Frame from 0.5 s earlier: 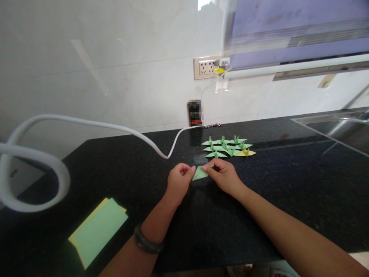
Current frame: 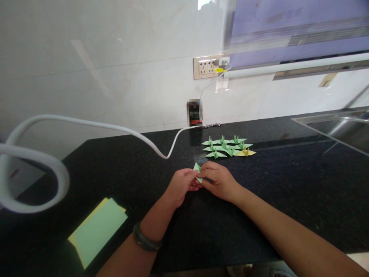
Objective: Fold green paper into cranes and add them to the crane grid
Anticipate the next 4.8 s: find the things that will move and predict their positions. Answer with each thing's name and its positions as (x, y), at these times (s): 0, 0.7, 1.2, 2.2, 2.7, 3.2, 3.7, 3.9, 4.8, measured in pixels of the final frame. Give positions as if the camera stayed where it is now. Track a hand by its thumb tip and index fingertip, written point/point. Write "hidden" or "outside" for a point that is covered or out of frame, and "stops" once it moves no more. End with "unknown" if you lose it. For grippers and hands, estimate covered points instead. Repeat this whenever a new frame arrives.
left hand: (198, 170)/(201, 176) (204, 175)/(205, 171) (196, 165)/(202, 171) (201, 173)/(206, 172) (201, 172)/(205, 170) (201, 172)/(205, 171) (200, 172)/(205, 173) (201, 173)/(205, 174) (196, 166)/(202, 172)
right hand: (201, 180)/(196, 178) (204, 172)/(202, 165) (208, 167)/(204, 162) (205, 169)/(199, 157) (205, 170)/(198, 159) (205, 170)/(198, 158) (205, 171)/(198, 162) (205, 170)/(198, 164) (205, 168)/(207, 172)

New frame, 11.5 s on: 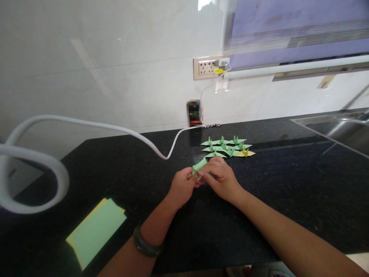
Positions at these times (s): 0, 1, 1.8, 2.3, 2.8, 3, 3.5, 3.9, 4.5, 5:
partly folded green origami paper: (198, 166) (196, 165) (196, 168) (199, 178) (201, 171) (202, 173) (202, 174) (202, 176) (200, 178) (200, 183)
left hand: (201, 174)/(203, 173) (199, 170)/(201, 168) (192, 164)/(199, 167) (197, 169)/(200, 173) (198, 169)/(199, 164) (204, 176)/(206, 166) (204, 176)/(206, 168) (201, 173)/(204, 169) (198, 170)/(202, 170) (199, 172)/(200, 174)
right hand: (202, 173)/(199, 176) (202, 178)/(194, 173) (203, 179)/(195, 174) (206, 173)/(201, 169) (205, 166)/(205, 164) (206, 167)/(204, 167) (207, 172)/(203, 171) (206, 170)/(203, 169) (201, 172)/(200, 170) (200, 175)/(201, 177)

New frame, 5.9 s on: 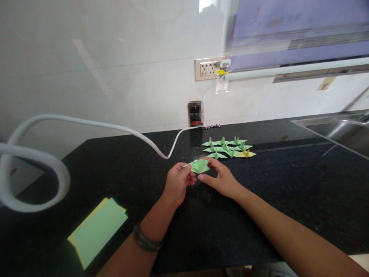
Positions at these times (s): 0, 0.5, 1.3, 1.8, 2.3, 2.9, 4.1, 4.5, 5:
partly folded green origami paper: (199, 166) (203, 168) (202, 168) (203, 170) stops
left hand: (191, 166)/(191, 169) (200, 173)/(203, 177) (205, 177)/(205, 181) (206, 178)/(205, 183) (207, 180)/(205, 185) (207, 181)/(206, 186) (204, 176)/(203, 182) (204, 178)/(203, 185) (204, 179)/(204, 187)
right hand: (201, 177)/(200, 161) (205, 171)/(202, 166) (205, 171)/(200, 162) (207, 171)/(204, 169) (208, 169)/(204, 168) (213, 162)/(208, 162) (202, 175)/(203, 169) (204, 173)/(203, 170) (207, 166)/(206, 167)

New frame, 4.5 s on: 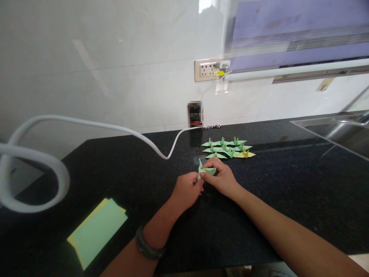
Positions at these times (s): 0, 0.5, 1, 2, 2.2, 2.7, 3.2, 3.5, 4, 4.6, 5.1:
left hand: (204, 179)/(203, 186) (204, 180)/(204, 187) (204, 175)/(205, 182) (200, 174)/(204, 180) (199, 174)/(202, 174) (198, 174)/(202, 175) (199, 173)/(202, 174) (197, 173)/(200, 173) (197, 174)/(200, 174) (195, 172)/(197, 171) (200, 173)/(201, 173)
right hand: (203, 173)/(203, 170) (207, 167)/(206, 167) (208, 165)/(207, 167) (207, 169)/(206, 171) (206, 171)/(204, 171) (207, 174)/(206, 177) (206, 173)/(206, 175) (205, 174)/(202, 175) (204, 174)/(203, 176) (204, 175)/(201, 174) (206, 172)/(203, 172)

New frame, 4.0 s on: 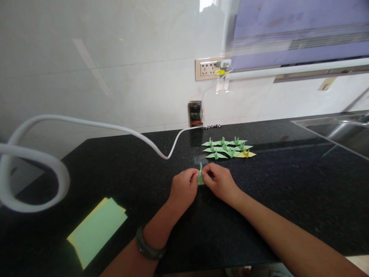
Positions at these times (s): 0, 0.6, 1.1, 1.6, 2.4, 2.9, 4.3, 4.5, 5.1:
partly folded green origami paper: (201, 175) (199, 173) (200, 173) (202, 175) (200, 182) (200, 182) (202, 183) stops

